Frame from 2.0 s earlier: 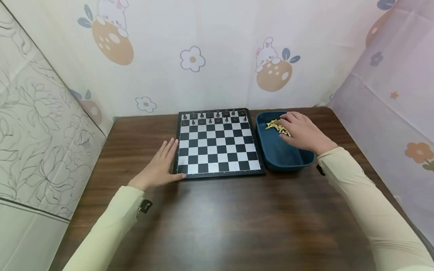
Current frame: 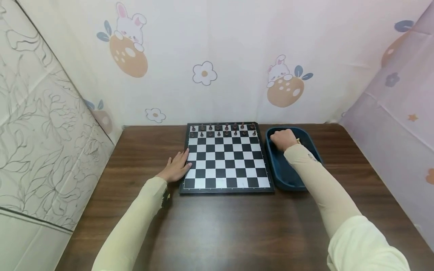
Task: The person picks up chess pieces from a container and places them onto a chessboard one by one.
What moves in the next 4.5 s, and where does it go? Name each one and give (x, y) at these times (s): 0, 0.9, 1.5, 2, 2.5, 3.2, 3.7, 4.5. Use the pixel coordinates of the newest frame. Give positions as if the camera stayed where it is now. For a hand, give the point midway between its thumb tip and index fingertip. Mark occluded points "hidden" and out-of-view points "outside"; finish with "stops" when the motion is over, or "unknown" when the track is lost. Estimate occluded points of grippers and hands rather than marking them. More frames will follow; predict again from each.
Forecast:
gold chess king: hidden hidden hidden hidden hidden (252, 154) (244, 161) (232, 177)
right hand: (285, 143) (287, 143) (288, 142) (286, 139) (283, 139) (258, 156) (248, 163) (238, 176)

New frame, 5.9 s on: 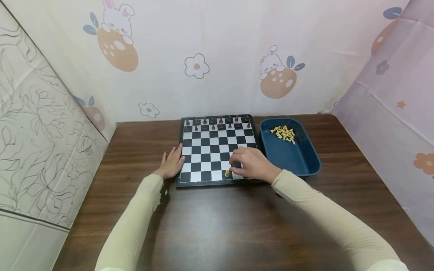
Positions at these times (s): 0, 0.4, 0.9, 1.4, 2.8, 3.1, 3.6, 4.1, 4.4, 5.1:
right hand: (237, 167) (253, 153) (275, 133) (290, 131) (297, 138) (297, 137) (297, 140) (296, 138) stops

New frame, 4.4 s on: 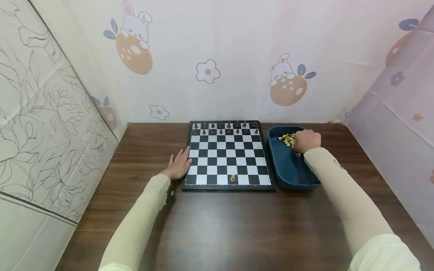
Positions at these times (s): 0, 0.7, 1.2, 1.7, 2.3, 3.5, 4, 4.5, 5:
gold chess bishop: hidden hidden (283, 142) (276, 142) (257, 159) hidden hidden (243, 179) (243, 179)
right hand: (306, 146) (305, 144) (295, 143) (288, 141) (266, 156) (249, 176) (251, 175) (264, 161) (278, 143)

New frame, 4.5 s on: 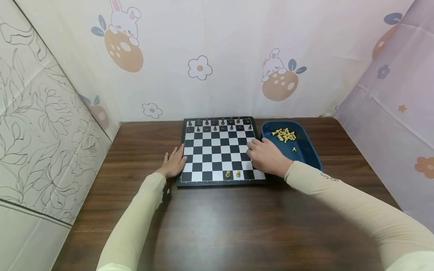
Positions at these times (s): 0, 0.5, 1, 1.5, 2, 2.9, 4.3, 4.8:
right hand: (258, 156) (271, 138) (282, 131) (284, 134) (285, 137) (286, 138) (286, 139) (286, 145)

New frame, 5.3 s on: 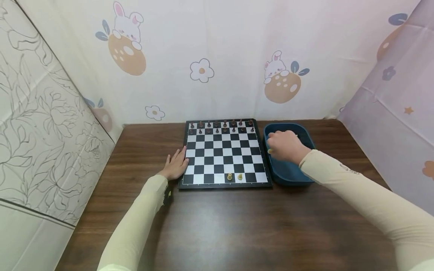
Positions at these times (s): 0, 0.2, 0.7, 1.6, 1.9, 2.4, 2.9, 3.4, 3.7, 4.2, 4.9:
gold chess knight: (269, 151) (263, 156) (258, 164) (251, 176) stops
right hand: (280, 151) (274, 157) (262, 169) (257, 174) (261, 173) (279, 152) (303, 143) (304, 142) (303, 143) (295, 146) (294, 144)

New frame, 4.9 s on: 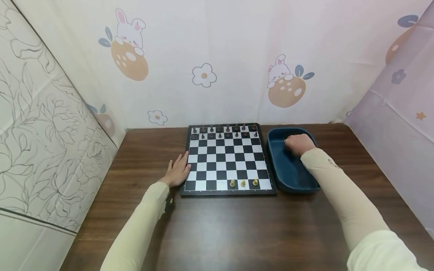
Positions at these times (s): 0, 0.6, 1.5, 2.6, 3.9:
gold chess pawn: hidden hidden (273, 148) (263, 172) (263, 173)
right hand: (299, 149) (299, 148) (282, 149) (271, 173) (281, 157)

